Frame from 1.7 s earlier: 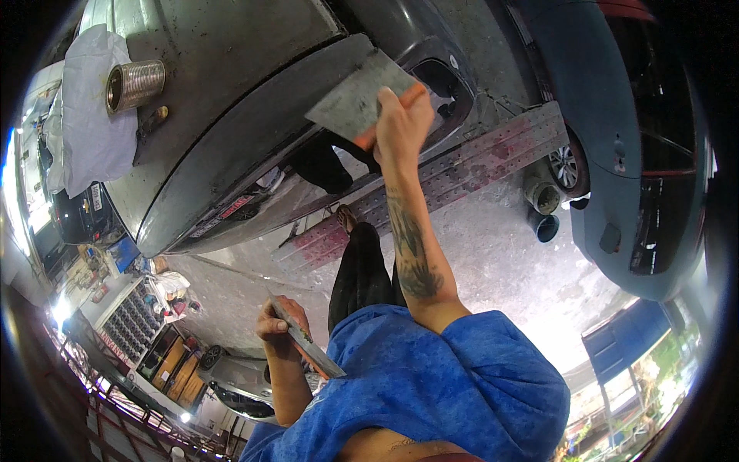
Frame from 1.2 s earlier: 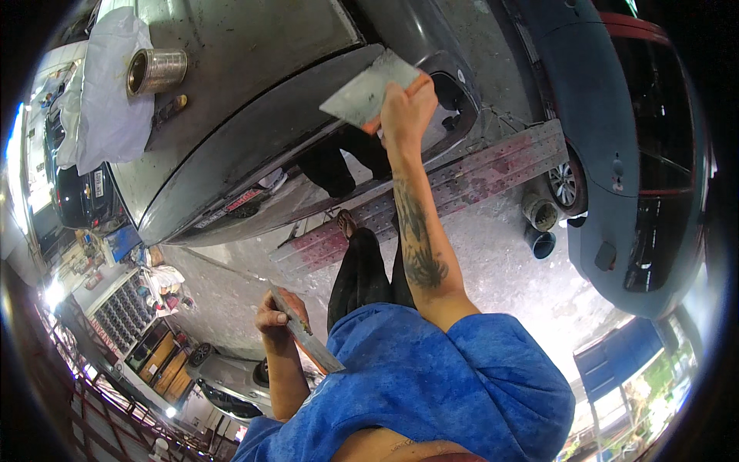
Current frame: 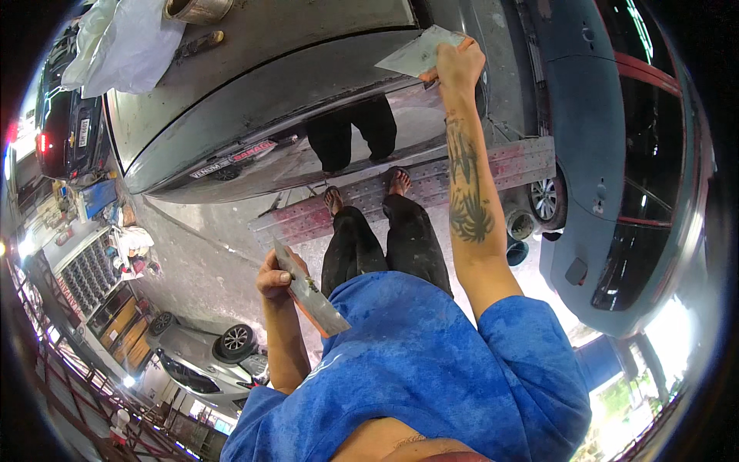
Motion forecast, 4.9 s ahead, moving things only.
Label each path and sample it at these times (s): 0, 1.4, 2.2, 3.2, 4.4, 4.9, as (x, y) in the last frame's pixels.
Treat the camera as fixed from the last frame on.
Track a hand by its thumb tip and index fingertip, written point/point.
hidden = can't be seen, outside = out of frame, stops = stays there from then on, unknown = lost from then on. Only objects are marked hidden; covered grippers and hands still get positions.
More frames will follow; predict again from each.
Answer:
metal putty scraper with orange handle: (421, 55) (470, 103) (469, 81) (473, 54) (436, 204) (397, 12)
metal putty scraper with orange handle: (309, 292) (377, 236) (367, 239) (365, 239) (386, 185) (414, 212)
left hand: (279, 281)/(292, 265) (341, 222)/(352, 200) (332, 229)/(348, 208) (336, 230)/(353, 207) (364, 175)/(385, 150) (387, 211)/(398, 180)
right hand: (449, 55)/(448, 42) (478, 103)/(476, 92) (464, 59)/(474, 63) (465, 32)/(476, 36) (459, 255)/(440, 211) outside

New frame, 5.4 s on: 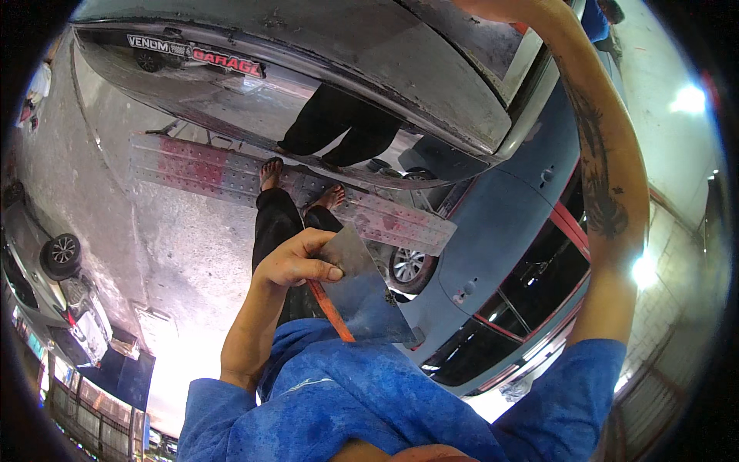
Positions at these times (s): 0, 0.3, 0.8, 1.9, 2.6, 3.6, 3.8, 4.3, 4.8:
metal putty scraper with orange handle: (499, 35) (514, 30) (526, 99) (540, 129) (506, 80) outside outside outside hidden
metal putty scraper with orange handle: (358, 291) (354, 296) (363, 301) (364, 302) (363, 313) (239, 274) (215, 262) (167, 249) (158, 249)
left hand: (334, 278)/(353, 258) (335, 284)/(353, 265) (344, 291)/(360, 274) (343, 291)/(362, 274) (341, 301)/(358, 284) (218, 258)/(238, 242) (198, 249)/(217, 233) (157, 241)/(163, 234) (149, 243)/(157, 234)
right hand: outside outside (496, 61)/(505, 52) (526, 103)/(522, 88) (497, 59)/(493, 48) outside outside unknown

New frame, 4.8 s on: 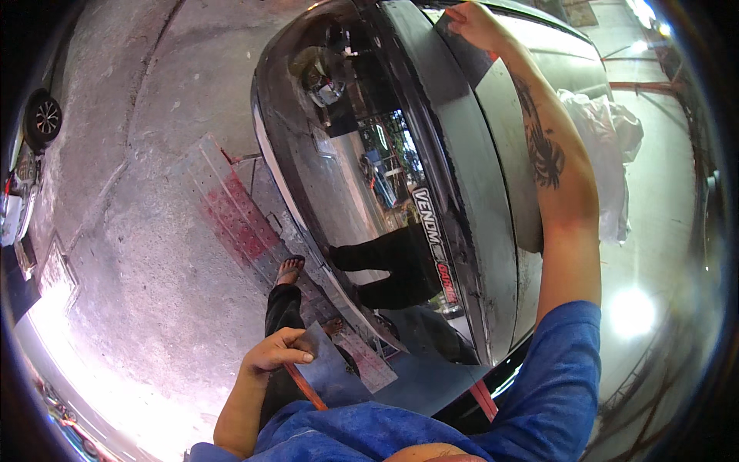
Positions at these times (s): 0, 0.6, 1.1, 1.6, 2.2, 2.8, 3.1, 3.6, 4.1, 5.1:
metal putty scraper with orange handle: (466, 50) (469, 28) (476, 44) (481, 50) (514, 125) (534, 309) (536, 307) (530, 329) (526, 344) (523, 351)
metal putty scraper with orange handle: (323, 370) (319, 369) (322, 373) (319, 370) (330, 383) (370, 420) (380, 430) (383, 436) stops
left hand: (312, 360)/(316, 352) (299, 360)/(302, 353) (305, 362)/(307, 357) (304, 360)/(311, 352) (312, 372)/(313, 368) (358, 413)/(363, 401) (369, 423)/(373, 410) (374, 431)/(376, 418) stops
right hand: (453, 25)/(459, 24) (440, 7)/(445, 5) (452, 23)/(454, 18) (460, 32)/(468, 27) (494, 100)/(492, 89) (527, 293)/(525, 283) (532, 295)/(531, 284) (527, 318)/(526, 309) (524, 334)/(524, 327) (525, 345)/(523, 338)

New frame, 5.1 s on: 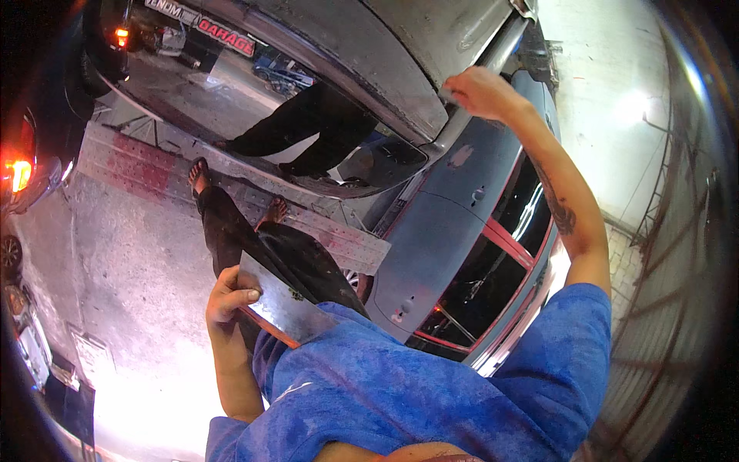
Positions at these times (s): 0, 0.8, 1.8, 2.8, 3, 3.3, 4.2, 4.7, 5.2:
metal putty scraper with orange handle: (460, 102) (459, 77) (466, 84) (470, 93) (469, 95) (470, 97) (462, 297) (525, 152) (480, 89)
metal putty scraper with orange handle: (281, 303) (285, 301) (288, 304) (298, 300) (301, 299) (303, 299) (399, 323) (319, 309) (275, 279)
left hand: (252, 294)/(257, 281) (253, 303)/(260, 270) (254, 302)/(263, 276) (269, 296)/(270, 290) (272, 296)/(272, 290) (275, 295)/(278, 287) (380, 317)/(390, 280) (288, 303)/(292, 278) (238, 266)/(240, 257)
right hand: (455, 89)/(445, 82) (447, 70)/(438, 62) (451, 64)/(444, 55) (463, 77)/(456, 72) (467, 83)/(460, 78) (471, 86)/(467, 81) (472, 303)/(470, 289) (517, 165)/(517, 151) (472, 92)/(480, 90)

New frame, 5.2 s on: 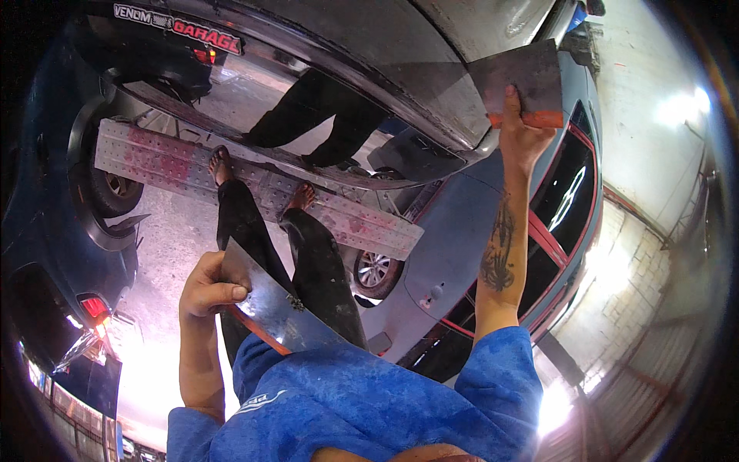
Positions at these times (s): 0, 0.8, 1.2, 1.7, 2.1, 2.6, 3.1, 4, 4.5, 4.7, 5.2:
metal putty scraper with orange handle: (518, 85) (477, 17) outside outside outside outside outside outside outside outside hidden
metal putty scraper with orange handle: (277, 304) (243, 90) (205, 57) (161, 78) (164, 92) (161, 97) (151, 105) (132, 95) (121, 92) (113, 94) (105, 111)
left hand: (239, 293)/(243, 280) (198, 79)/(220, 48) (168, 51)/(193, 28) (134, 80)/(162, 51) (142, 91)/(166, 63) (140, 101)/(163, 72) (134, 105)/(156, 78) (119, 99)/(143, 69) (112, 95)/(133, 68) (104, 99)/(124, 71) (93, 113)/(119, 82)
right hand: (508, 89)/(518, 86) (468, 2)/(471, 6) outside outside outside outside outside outside outside outside unknown

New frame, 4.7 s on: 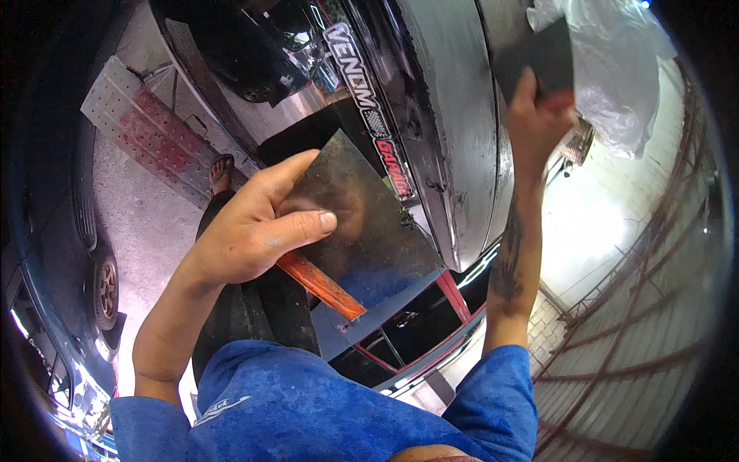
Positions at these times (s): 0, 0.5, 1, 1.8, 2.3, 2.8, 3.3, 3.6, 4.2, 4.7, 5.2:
metal putty scraper with orange handle: (536, 67) (529, 28) outside outside outside hidden hidden hidden hidden hidden hidden
metal putty scraper with orange handle: (354, 225) (354, 260) (341, 270) (269, 176) (242, 127) (224, 101) (183, 94) (181, 82) (154, 79) (155, 64) (143, 67)
left hand: (332, 218)/(351, 172) (335, 254)/(351, 197) (316, 268)/(336, 208) (227, 163)/(282, 100) (199, 111)/(266, 61) (182, 89)/(253, 42) (150, 82)/(230, 32) (148, 71)/(225, 24) (128, 71)/(200, 22) (127, 61)/(200, 15) (118, 63)/(193, 12)
right hand: (518, 63)/(526, 79) (521, 30)/(529, 37) (516, 1)/(528, 7) outside outside outside unknown

